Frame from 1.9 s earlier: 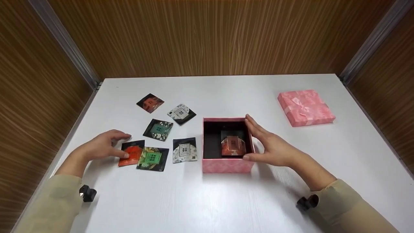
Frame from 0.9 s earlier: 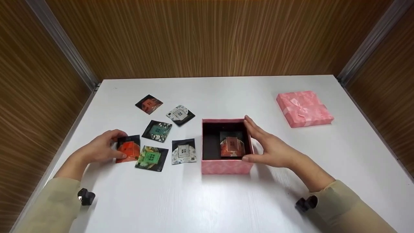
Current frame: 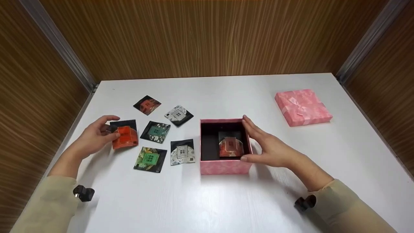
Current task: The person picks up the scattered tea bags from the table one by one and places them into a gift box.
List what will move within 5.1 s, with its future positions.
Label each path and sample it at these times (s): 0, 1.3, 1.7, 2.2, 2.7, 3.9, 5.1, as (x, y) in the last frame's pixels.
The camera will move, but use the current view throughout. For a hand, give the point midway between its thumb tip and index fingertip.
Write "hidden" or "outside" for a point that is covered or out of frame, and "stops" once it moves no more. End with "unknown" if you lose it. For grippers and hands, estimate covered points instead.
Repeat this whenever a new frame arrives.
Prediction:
bright orange tea bag: (124, 134) (193, 115) (213, 124) (226, 135) (230, 139) (233, 143) (230, 144)
left hand: (124, 124) (192, 117) (212, 125) (227, 134) (234, 136) (230, 145) (184, 96)

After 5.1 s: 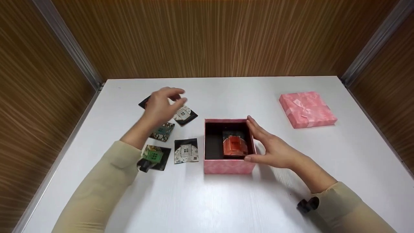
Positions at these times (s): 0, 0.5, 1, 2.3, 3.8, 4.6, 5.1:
dark red tea bag: (145, 103) (145, 103) (151, 102) (151, 110) (141, 109) (164, 93) (206, 113)
left hand: (189, 95) (155, 91) (152, 100) (151, 110) (145, 107) (169, 93) (209, 111)

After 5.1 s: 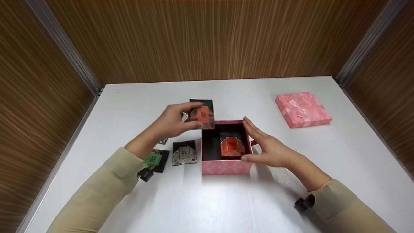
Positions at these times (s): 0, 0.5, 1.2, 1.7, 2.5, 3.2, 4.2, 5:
dark red tea bag: (202, 115) (215, 130) (228, 139) (231, 142) stops
left hand: (206, 113) (220, 128) (235, 136) (237, 138) (235, 142) (235, 127) (169, 113) unknown

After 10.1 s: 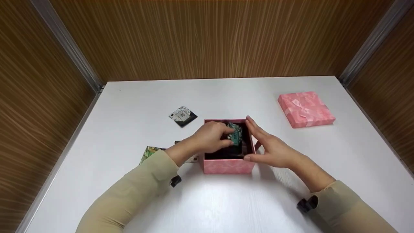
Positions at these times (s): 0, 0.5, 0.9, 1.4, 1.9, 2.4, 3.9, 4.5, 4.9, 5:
bright green tea bag: (150, 153) (150, 153) (150, 153) (150, 153) (150, 153) (150, 153) (155, 159) (156, 152) (157, 147) (157, 146)
left hand: (238, 136) (234, 143) (236, 144) (237, 144) (238, 141) (238, 127) (167, 147) (169, 144) (169, 140) (169, 138)

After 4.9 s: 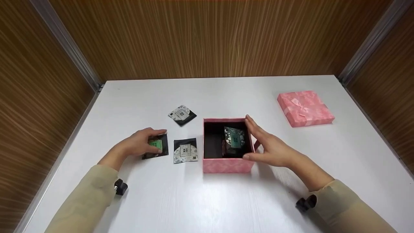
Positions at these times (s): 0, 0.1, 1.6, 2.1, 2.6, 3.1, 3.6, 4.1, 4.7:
bright green tea bag: (155, 146) (156, 145) (165, 120) (180, 113) (203, 117) (218, 126) (226, 130) (232, 135) (233, 137)
left hand: (168, 139) (168, 137) (166, 114) (181, 109) (204, 111) (219, 121) (227, 126) (235, 130) (235, 133)

